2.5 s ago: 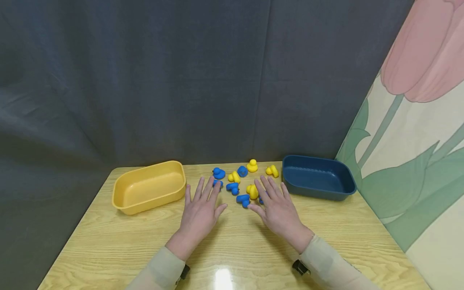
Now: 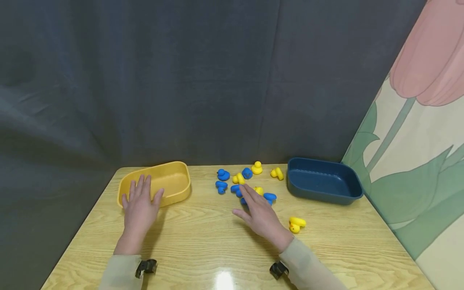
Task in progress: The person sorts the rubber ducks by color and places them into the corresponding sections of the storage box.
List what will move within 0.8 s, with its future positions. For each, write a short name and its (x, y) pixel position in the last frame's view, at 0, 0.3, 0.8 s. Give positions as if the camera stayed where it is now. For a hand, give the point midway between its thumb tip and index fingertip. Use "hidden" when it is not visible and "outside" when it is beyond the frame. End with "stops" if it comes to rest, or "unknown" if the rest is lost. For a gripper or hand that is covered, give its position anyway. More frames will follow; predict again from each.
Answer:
left hand: (161, 183) (144, 184) (129, 187)

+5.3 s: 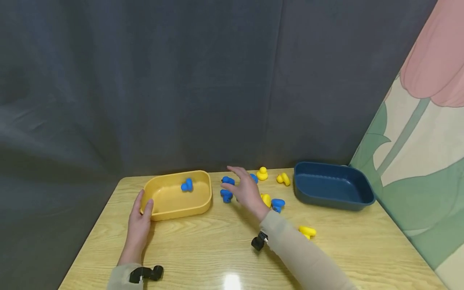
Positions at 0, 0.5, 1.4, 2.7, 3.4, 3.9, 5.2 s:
blue rubber duck: (226, 195) (226, 195) (226, 195) (226, 196) (226, 192) (221, 191) (203, 198)
right hand: (229, 176) (233, 182) (230, 193) (230, 193) (230, 190) (226, 188) (208, 192)

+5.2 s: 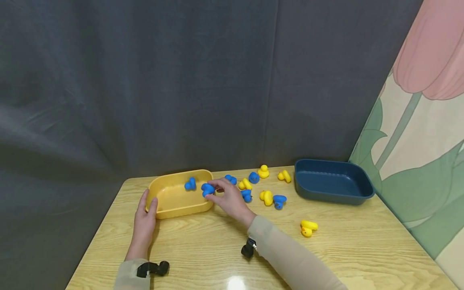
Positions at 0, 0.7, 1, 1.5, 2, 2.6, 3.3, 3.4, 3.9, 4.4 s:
blue rubber duck: (208, 190) (182, 199) stops
right hand: (212, 190) (213, 189) (218, 190) (236, 191) (265, 192) (279, 196) stops

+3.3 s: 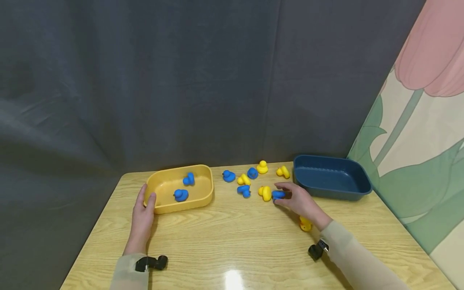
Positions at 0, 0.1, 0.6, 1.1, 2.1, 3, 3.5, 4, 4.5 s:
blue rubber duck: (278, 196) (278, 196) (278, 196) (279, 192) (265, 183) (228, 187) (212, 186) (205, 188) (203, 188)
right hand: (280, 193) (280, 194) (280, 197) (280, 194) (267, 184) (230, 188) (214, 188) (207, 188) (207, 188)

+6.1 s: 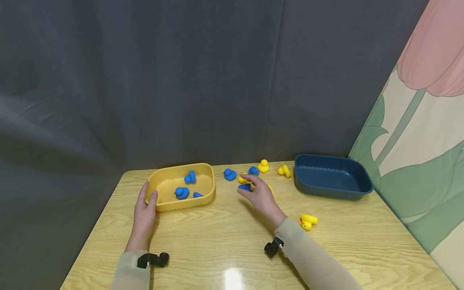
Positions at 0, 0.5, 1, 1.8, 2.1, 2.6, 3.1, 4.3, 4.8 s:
blue rubber duck: (245, 188) (245, 188) (243, 191) (240, 193) (237, 192) (225, 188) (213, 187) (202, 177) (202, 177)
right hand: (245, 183) (244, 187) (243, 191) (242, 194) (239, 193) (227, 188) (215, 187) (219, 181) (243, 170)

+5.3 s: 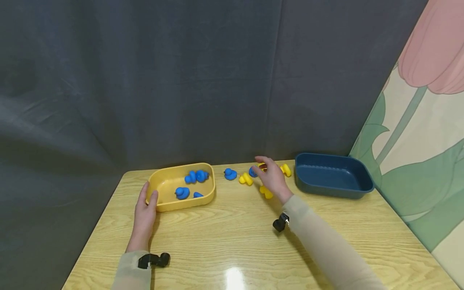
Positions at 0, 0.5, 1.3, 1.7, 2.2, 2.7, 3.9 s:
right hand: (259, 163) (260, 164) (259, 166) (258, 168) (256, 170) stops

